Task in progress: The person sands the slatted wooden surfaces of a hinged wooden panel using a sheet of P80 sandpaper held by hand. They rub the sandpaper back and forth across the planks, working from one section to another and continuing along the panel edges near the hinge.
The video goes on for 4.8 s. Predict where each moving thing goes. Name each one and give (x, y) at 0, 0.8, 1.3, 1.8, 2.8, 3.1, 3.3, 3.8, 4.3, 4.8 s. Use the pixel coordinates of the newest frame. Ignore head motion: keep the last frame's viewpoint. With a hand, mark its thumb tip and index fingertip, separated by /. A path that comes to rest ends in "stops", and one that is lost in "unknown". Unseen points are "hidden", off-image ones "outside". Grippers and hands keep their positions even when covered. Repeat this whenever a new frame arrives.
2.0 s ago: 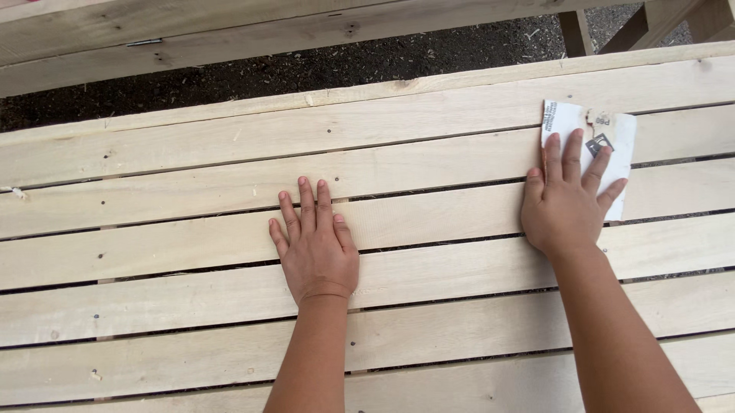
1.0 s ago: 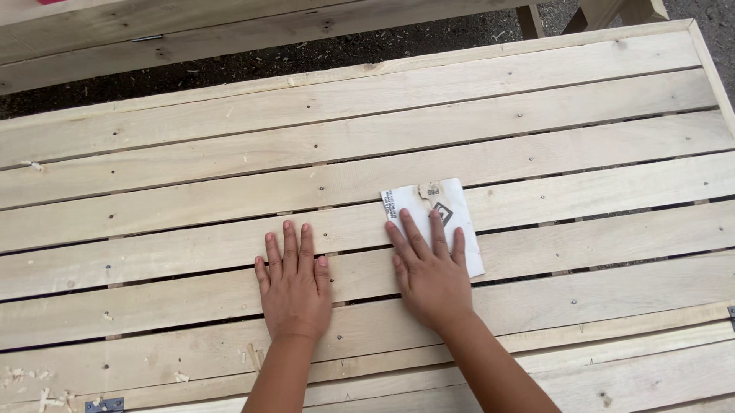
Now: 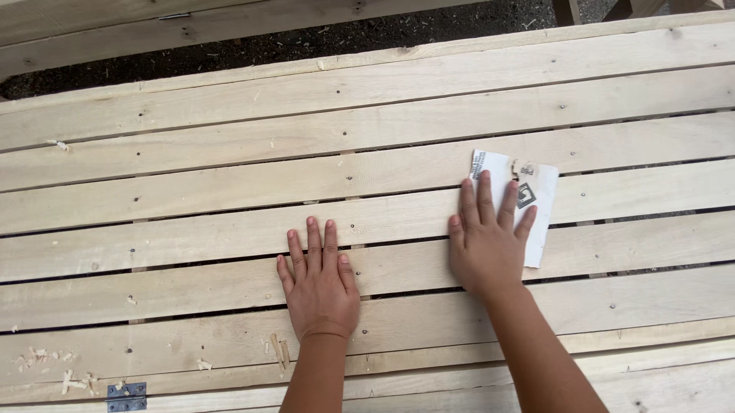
white-backed sandpaper sheet: (510, 208) (404, 223) (547, 194) (616, 196) (402, 266) (598, 268) (571, 270) (624, 267) (453, 271) (396, 275)
left hand: (343, 255)/(330, 221) (341, 252)/(324, 219) (341, 252)/(324, 218) (340, 253)/(324, 219) (337, 244)/(322, 211) (348, 279)/(328, 245) (347, 279)/(329, 244) stops
right hand: (454, 215)/(471, 176) (363, 247)/(372, 207) (497, 201)/(520, 165) (573, 195)/(590, 163) (370, 298)/(373, 257) (555, 272)/(572, 234) (518, 273)/(545, 234) (563, 252)/(576, 220) (422, 289)/(431, 247) (361, 307)/(358, 268)

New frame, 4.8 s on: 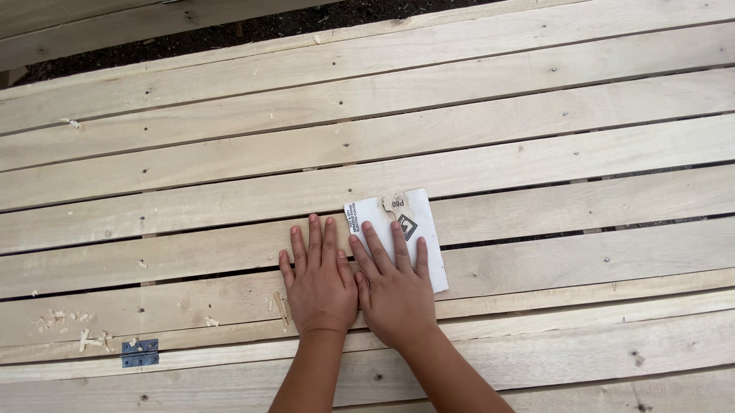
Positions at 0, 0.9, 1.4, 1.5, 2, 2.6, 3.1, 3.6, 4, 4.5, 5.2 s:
white-backed sandpaper sheet: (395, 245) (590, 242) (414, 264) (509, 252) (398, 256) (470, 247) (644, 245) (464, 247) (541, 241) (673, 251) (633, 237)
right hand: (361, 276)/(357, 239) (532, 232)/(540, 197) (379, 295)/(376, 254) (465, 265)/(472, 225) (361, 286)/(362, 244) (414, 258)/(434, 220) (590, 237)/(619, 209) (435, 273)/(437, 236) (483, 239)/(510, 206) (620, 244)/(649, 214) (582, 238)/(607, 207)

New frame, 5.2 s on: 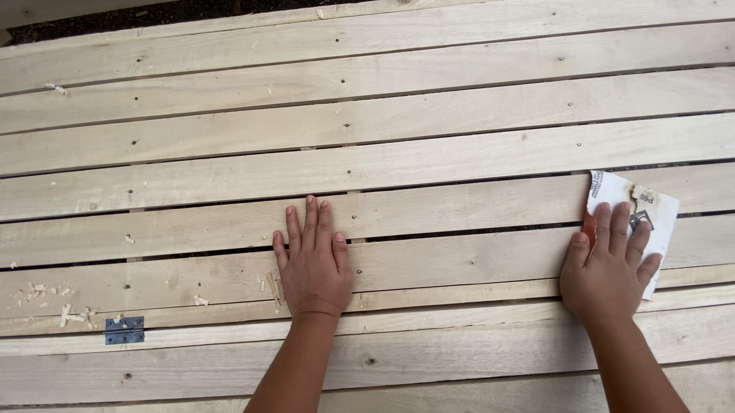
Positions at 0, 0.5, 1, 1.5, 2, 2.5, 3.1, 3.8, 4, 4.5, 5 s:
white-backed sandpaper sheet: (627, 233) (416, 243) (468, 241) (656, 245) (499, 230) (567, 368) (641, 370) (715, 330) outside outside outside
left hand: (338, 233)/(322, 201) (339, 234)/(323, 202) (339, 234)/(324, 202) (339, 233)/(324, 202) (337, 230)/(322, 198) (382, 263)/(355, 226) (561, 356)/(532, 313) (547, 338)/(516, 298) (547, 338)/(516, 297) (538, 334)/(510, 295) (675, 312)/(643, 270)
right hand: (577, 232)/(603, 203) (386, 269)/(385, 229) (417, 252)/(436, 216) (596, 234)/(630, 210) (465, 252)/(467, 214) (517, 378)/(533, 341) (604, 389)/(620, 347) (658, 336)/(677, 299) outside/(706, 393) outside outside

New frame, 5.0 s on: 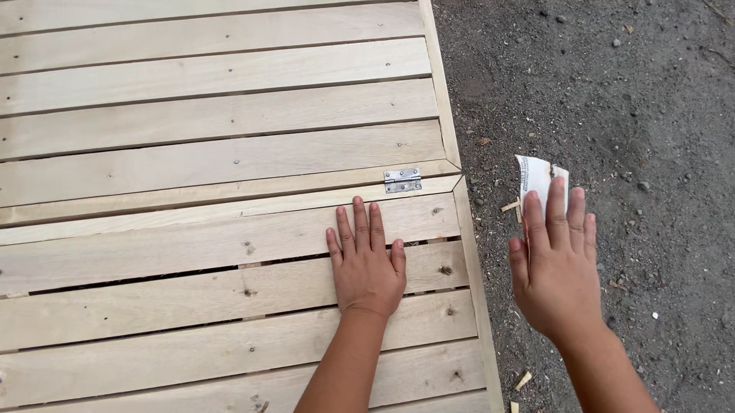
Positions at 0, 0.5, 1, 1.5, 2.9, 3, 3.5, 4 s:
white-backed sandpaper sheet: (542, 209) (463, 211) (454, 201) (458, 239) (453, 215) (455, 202) (455, 199) (455, 210)
right hand: (515, 244)/(535, 199) (425, 230)/(443, 191) (430, 220)/(451, 185) (435, 262)/(453, 224) (421, 235)/(440, 197) (421, 225)/(441, 188) (418, 216)/(440, 177) (421, 226)/(443, 187)

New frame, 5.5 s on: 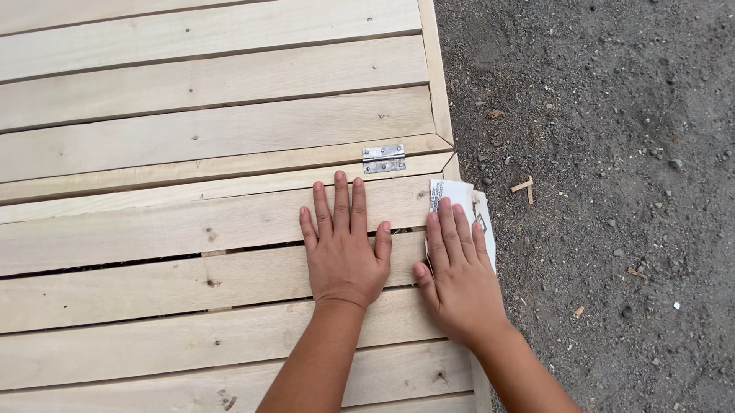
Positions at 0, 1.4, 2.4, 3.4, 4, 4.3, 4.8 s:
white-backed sandpaper sheet: (462, 234) (467, 308) (448, 168) (320, 262) (315, 265) (472, 246) (472, 234)
left hand: (386, 223)/(357, 180) (381, 222)/(352, 178) (381, 222)/(352, 178) (247, 208)/(228, 163) (269, 200)/(259, 151) stops
right hand: (417, 261)/(435, 210) (417, 338)/(432, 284) (405, 190)/(434, 145) (273, 256)/(312, 220) (264, 244)/(306, 216) (435, 200)/(485, 204) (432, 198)/(483, 200)

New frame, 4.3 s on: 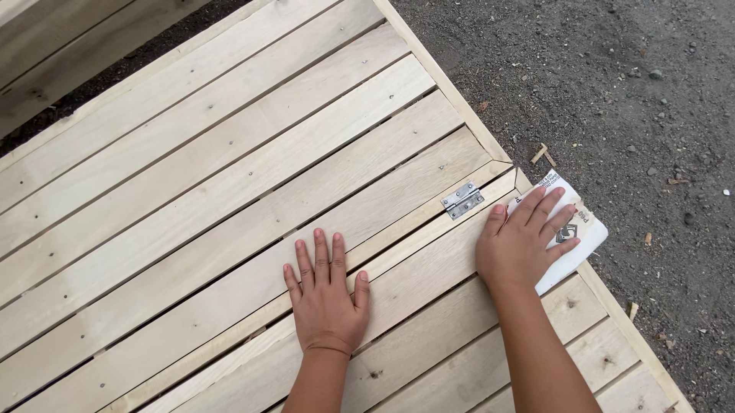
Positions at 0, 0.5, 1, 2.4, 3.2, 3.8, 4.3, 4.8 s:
white-backed sandpaper sheet: (550, 229) (543, 220) (496, 272) (546, 218) (477, 293) (498, 271) (535, 223) (477, 278)
left hand: (362, 270)/(335, 232) (361, 274)/(334, 236) (372, 271)/(353, 227) (363, 256)/(335, 215) stops
right hand: (498, 206)/(539, 189) (492, 206)/(534, 186) (440, 259)/(476, 229) (495, 203)/(538, 185) (416, 283)/(460, 255) (438, 259)/(481, 232) (481, 202)/(519, 180) (423, 279)/(440, 245)

